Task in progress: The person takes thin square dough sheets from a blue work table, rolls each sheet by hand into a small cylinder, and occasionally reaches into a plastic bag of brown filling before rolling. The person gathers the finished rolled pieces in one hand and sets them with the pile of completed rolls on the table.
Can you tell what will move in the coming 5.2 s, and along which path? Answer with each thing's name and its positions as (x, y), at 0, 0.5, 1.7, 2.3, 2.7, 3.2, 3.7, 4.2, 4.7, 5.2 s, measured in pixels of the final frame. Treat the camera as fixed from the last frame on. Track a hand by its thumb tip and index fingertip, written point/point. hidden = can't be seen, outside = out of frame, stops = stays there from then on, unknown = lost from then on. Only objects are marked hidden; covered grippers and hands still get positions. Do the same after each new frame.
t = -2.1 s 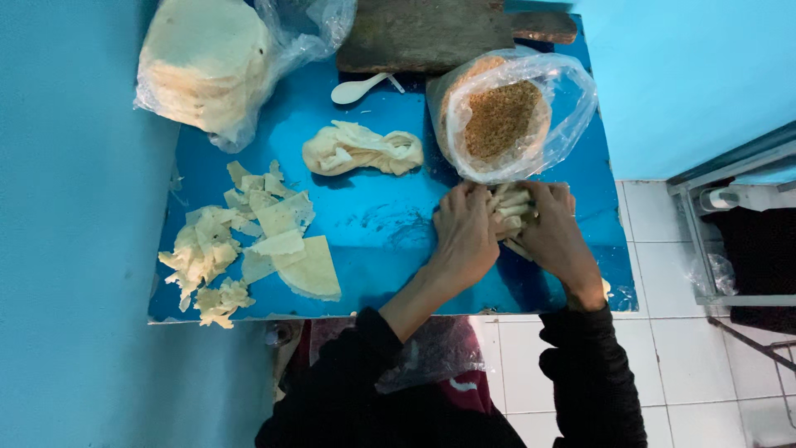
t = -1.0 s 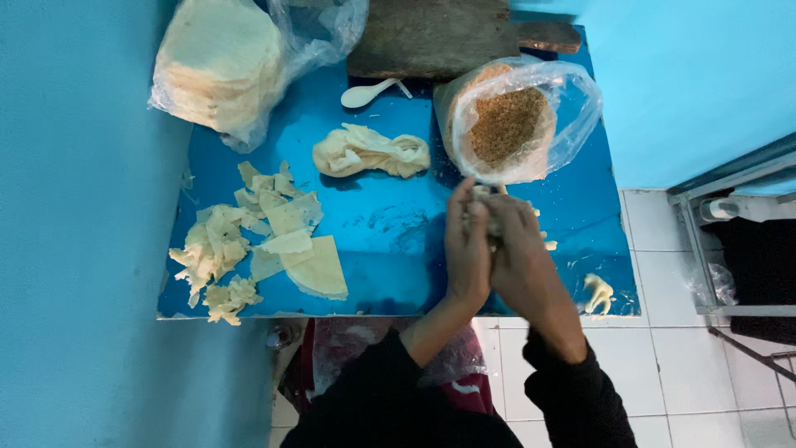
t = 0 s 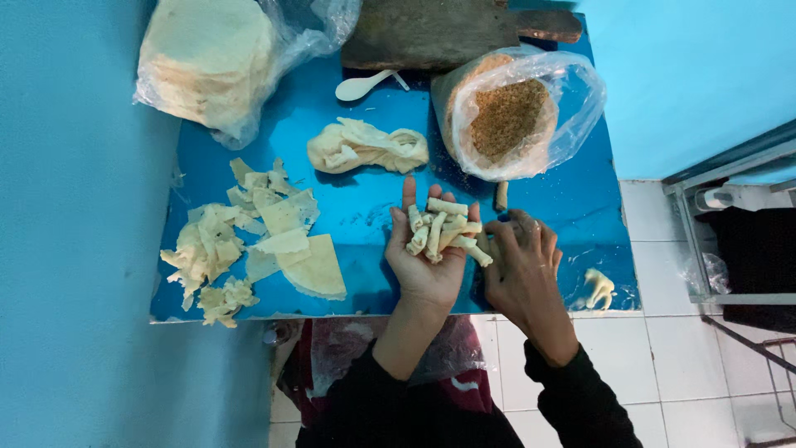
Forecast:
bunch of small dough rolls: (442, 230) (444, 230) (441, 225) (420, 230) (416, 233) (420, 234) (416, 241) (414, 245) (405, 343) (436, 403)
left hand: (389, 213)/(409, 181) (394, 214)/(413, 182) (393, 211)/(418, 187) (372, 216)/(397, 191) (368, 219)/(392, 193) (383, 227)/(412, 198) (366, 225)/(393, 200) (364, 229)/(392, 203) (372, 345)/(390, 304) (460, 395)/(452, 376)
right hand: (490, 260)/(489, 226) (518, 220)/(524, 197) (512, 228)/(511, 200) (523, 266)/(531, 230) (509, 274)/(501, 257) (421, 271)/(419, 243) (505, 202)/(519, 191) (498, 239)/(486, 217) (468, 328)/(437, 296) (451, 363)/(422, 352)

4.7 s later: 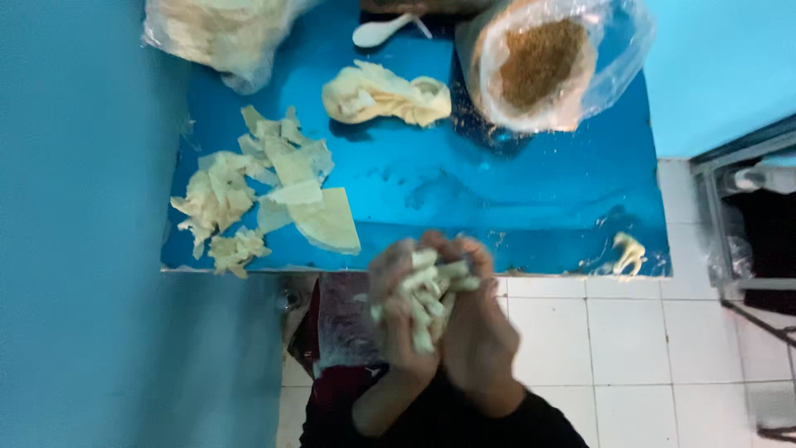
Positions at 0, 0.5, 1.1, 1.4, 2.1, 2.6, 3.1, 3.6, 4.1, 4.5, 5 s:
bunch of small dough rolls: (423, 296) (449, 365) (492, 305) hidden hidden hidden hidden hidden hidden hidden hidden
left hand: (388, 295)/(408, 257) (475, 356)/(468, 338) (496, 270)/(491, 268) (460, 270)/(464, 266) (234, 360)/(256, 336) (203, 367)/(230, 346) (197, 365)/(222, 342) (278, 335)/(282, 327) (310, 340)/(304, 331) (303, 344)/(294, 332) (312, 325)/(293, 309)
right hand: (490, 282)/(457, 250) (465, 328)/(436, 316) (492, 279)/(482, 270) (481, 270)/(475, 265) (466, 293)/(462, 287) (460, 292)/(457, 286) (446, 291)/(444, 289) (445, 285)/(444, 281) (428, 278)/(430, 271) (434, 275)/(439, 265) (455, 296)/(464, 262)

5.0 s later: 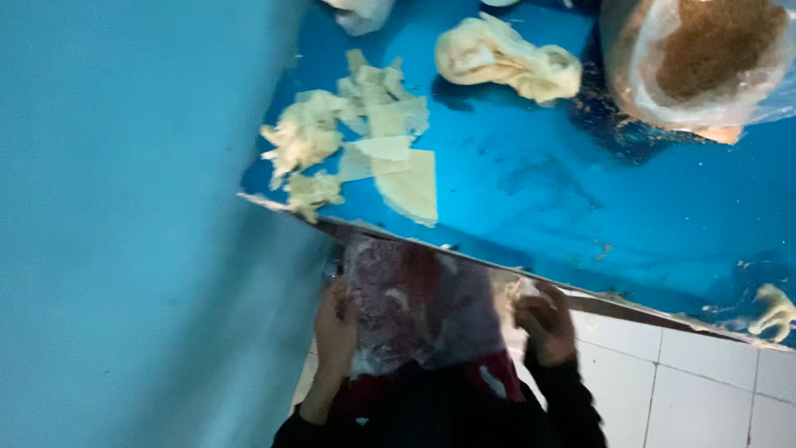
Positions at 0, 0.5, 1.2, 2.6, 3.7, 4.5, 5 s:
stack of cut dough sheets: (409, 185) (409, 185) (424, 174) (477, 219) (388, 163) stops
thin dough wrapper: hidden hidden hidden hidden (502, 200) (506, 223) (506, 223)
left hand: (359, 293)/(344, 273) (354, 300)/(352, 293) (417, 202)/(430, 194) (467, 226)/(475, 230) (480, 237)/(486, 215) (483, 261)/(492, 237) (489, 265)/(493, 239)
right hand: (516, 306)/(535, 273) (593, 335)/(608, 309) (467, 195)/(467, 188) (503, 225)/(500, 222) (520, 237)/(524, 219) (774, 379)/(751, 322) (562, 220)/(519, 194)

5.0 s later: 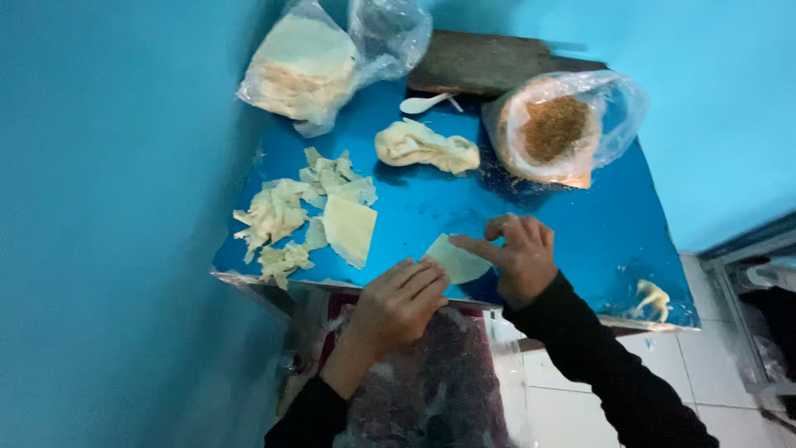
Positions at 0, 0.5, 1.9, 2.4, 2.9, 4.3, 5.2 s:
left hand: (446, 301)/(444, 278) (446, 301)/(444, 282) (446, 300)/(445, 282) (427, 272)/(416, 262) (422, 265)/(412, 265) (438, 285)/(441, 273) (441, 265)/(444, 245)
right hand: (493, 255)/(457, 239) (492, 246)/(446, 241) (535, 123)/(547, 106) (536, 121)/(546, 77) (437, 269)/(443, 260) (477, 283)/(467, 252) (468, 267)/(463, 234)

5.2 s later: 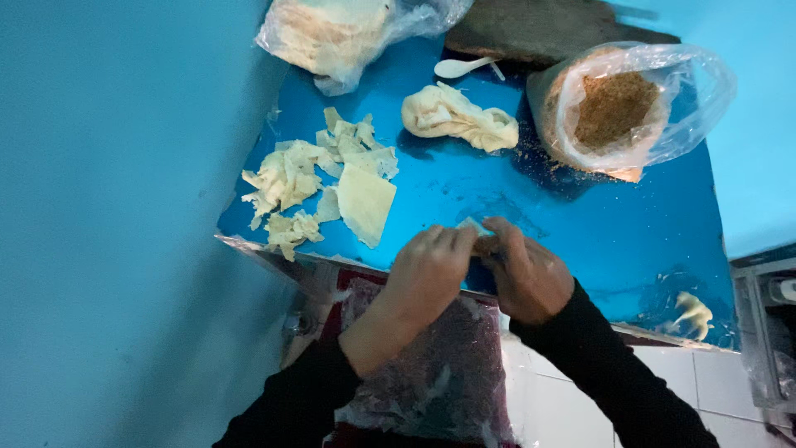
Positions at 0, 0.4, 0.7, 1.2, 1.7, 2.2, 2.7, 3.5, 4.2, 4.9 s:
stack of cut dough sheets: (366, 203) (366, 203) (366, 203) (366, 203) (366, 203) (355, 197) (435, 228) (415, 220) (366, 205) (366, 205)
thin dough wrapper: (475, 235) (473, 242) (471, 232) (470, 245) (469, 226) (576, 202) (576, 202) (576, 202) (583, 203) (614, 241)
thin dough wrapper: hidden hidden hidden hidden hidden hidden hidden (515, 237) (479, 253) (479, 253)
left hand: (460, 252)/(466, 231) (462, 237)/(464, 238) (454, 245)/(456, 239) (447, 273)/(448, 254) (373, 205)/(366, 186) (326, 219)/(332, 189) (431, 234)/(427, 212) (393, 212)/(402, 202) (459, 271)/(465, 259) (452, 294)/(463, 266)
right hand: (490, 257)/(490, 222) (479, 246)/(481, 197) (484, 245)/(487, 211) (490, 260)/(487, 229) (480, 229)/(480, 190) (363, 224)/(371, 179) (452, 236)/(465, 203) (555, 228)/(548, 200) (607, 217)/(589, 194) (730, 363)/(688, 312)

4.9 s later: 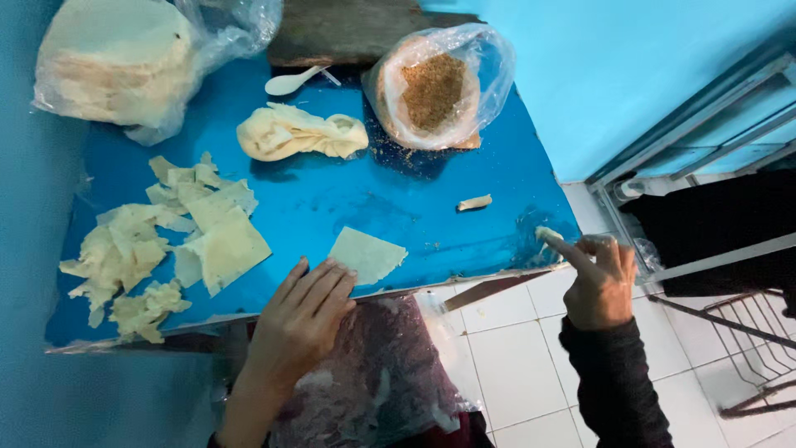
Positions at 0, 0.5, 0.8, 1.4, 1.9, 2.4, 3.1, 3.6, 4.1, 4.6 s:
left hand: (353, 304)/(352, 274) (349, 302)/(356, 279) (351, 302)/(355, 280) (348, 299)/(354, 281) (347, 296)/(363, 275) (383, 293)/(392, 274) (330, 268)/(321, 272) (326, 263)/(321, 272) (333, 265)/(335, 266) (347, 282)/(352, 265)
right hand: (588, 268)/(548, 240) (459, 257)/(413, 245) (385, 251)/(347, 240) (394, 228)/(349, 222) (427, 224)/(397, 207) (427, 108)/(427, 91) (436, 104)/(453, 71) (379, 261)/(366, 245) (410, 255)/(401, 228) (395, 263)/(385, 223)

